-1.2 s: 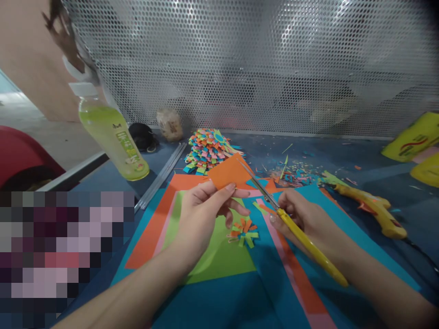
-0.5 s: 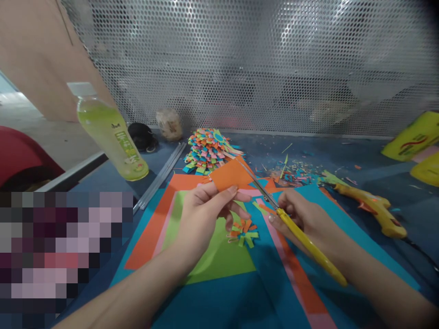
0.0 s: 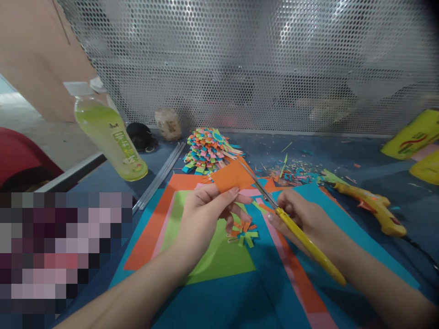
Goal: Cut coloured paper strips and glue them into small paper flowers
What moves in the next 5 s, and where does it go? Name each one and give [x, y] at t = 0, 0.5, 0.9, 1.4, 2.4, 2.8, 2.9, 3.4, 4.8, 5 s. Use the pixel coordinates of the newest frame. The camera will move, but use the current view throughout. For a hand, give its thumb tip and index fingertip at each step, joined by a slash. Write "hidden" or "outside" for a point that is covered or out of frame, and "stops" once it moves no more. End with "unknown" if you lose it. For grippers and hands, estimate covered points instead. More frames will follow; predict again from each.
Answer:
small orange paper square: [233, 176] [238, 180] [238, 180] [221, 169] [228, 173] [228, 173] [228, 173] [229, 174] stops
left hand: [241, 190]/[249, 202] [248, 193]/[253, 206] [247, 192]/[251, 204] [232, 180]/[227, 191] [239, 184]/[239, 195] [240, 186]/[240, 198] [240, 186]/[241, 198] [240, 186]/[243, 199] [241, 190]/[250, 199] [241, 190]/[251, 199]

